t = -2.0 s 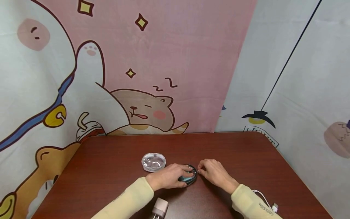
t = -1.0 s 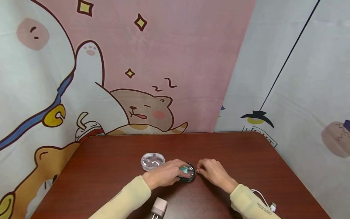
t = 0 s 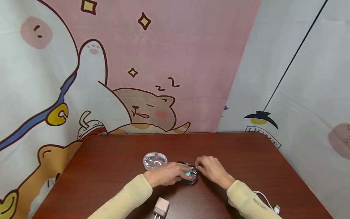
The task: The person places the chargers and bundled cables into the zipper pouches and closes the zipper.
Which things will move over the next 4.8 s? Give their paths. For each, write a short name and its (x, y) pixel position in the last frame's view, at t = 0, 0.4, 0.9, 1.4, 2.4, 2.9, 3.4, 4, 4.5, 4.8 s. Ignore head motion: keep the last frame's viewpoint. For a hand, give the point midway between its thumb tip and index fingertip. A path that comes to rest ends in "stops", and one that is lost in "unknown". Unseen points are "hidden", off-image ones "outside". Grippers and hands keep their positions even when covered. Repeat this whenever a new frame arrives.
black-rimmed clear zipper pouch: (188, 173) (188, 173) (188, 173) (193, 172) (189, 171) (204, 170) (216, 167) stops
left hand: (191, 180) (191, 180) (192, 180) (198, 173) (155, 158) (151, 158) (150, 158) (159, 160) (164, 161) (166, 159)
right hand: (200, 168) (199, 166) (203, 165) (214, 164) (189, 178) (205, 174) (216, 168) (224, 165) stops

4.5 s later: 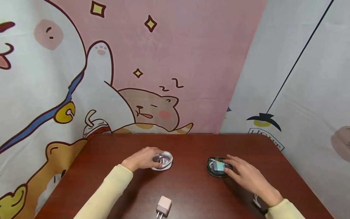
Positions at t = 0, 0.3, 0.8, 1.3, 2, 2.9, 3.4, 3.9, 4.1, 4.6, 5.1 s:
white-rimmed clear zipper pouch: (161, 161) (163, 161) (166, 163) (170, 164) (172, 164) (171, 165) (172, 165) (174, 164) (175, 165) (178, 166) (179, 168)
coiled white cable: (259, 204) (259, 204) (259, 204) (259, 204) (259, 204) (266, 204) (250, 191) (236, 179) (230, 174) (210, 169) (196, 167)
left hand: (167, 160) (168, 159) (169, 157) (172, 157) (173, 158) (172, 158) (171, 157) (172, 157) (174, 158) (177, 159) (178, 161)
right hand: (228, 166) (228, 166) (226, 166) (241, 170) (262, 191) (264, 195) (256, 184) (244, 172) (238, 169) (219, 165) (205, 162)

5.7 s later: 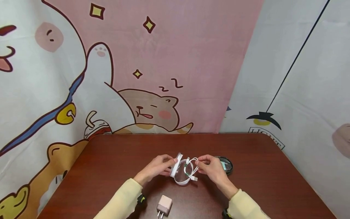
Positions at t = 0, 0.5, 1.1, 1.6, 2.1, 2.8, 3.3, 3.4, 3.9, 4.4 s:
white-rimmed clear zipper pouch: (182, 170) (184, 172) (185, 172) (184, 172) (182, 172) (175, 168) (174, 168) (174, 168) (176, 169) (178, 171)
coiled white cable: (191, 168) (188, 168) (186, 173) (185, 172) (178, 168) stops
pink wall charger: (164, 204) (164, 204) (164, 204) (164, 204) (164, 204) (164, 204) (166, 205) (168, 207) (184, 193) (190, 179)
left hand: (180, 162) (181, 163) (181, 162) (181, 162) (179, 161) (170, 158) (169, 159) (169, 158) (171, 160) (174, 161)
right hand: (200, 162) (197, 163) (196, 167) (196, 170) (197, 168) (173, 202) (169, 213) (171, 213) (186, 199) (194, 180)

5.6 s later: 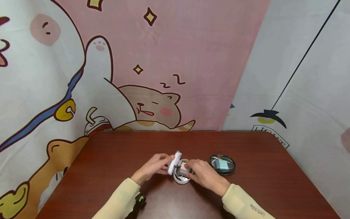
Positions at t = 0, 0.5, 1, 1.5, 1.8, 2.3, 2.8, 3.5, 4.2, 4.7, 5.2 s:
white-rimmed clear zipper pouch: (180, 170) (180, 169) (182, 170) (183, 170) (184, 170) (186, 170) (187, 171) (189, 173) stops
pink wall charger: (185, 169) (184, 169) (189, 176) stops
left hand: (178, 160) (178, 160) (179, 160) (185, 162) (188, 165) (190, 171) (191, 174) (190, 176) stops
right hand: (190, 173) (189, 171) (201, 163) (210, 161) (214, 159) (214, 160) (213, 160) (206, 163) (201, 168) (201, 172) (205, 172)

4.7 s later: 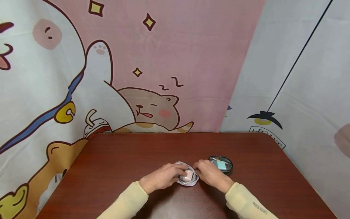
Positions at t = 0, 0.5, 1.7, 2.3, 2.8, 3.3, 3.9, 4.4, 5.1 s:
right hand: (200, 172) (203, 172) (204, 176) (203, 174) (203, 177) (202, 179) (202, 172) (202, 172) (200, 177)

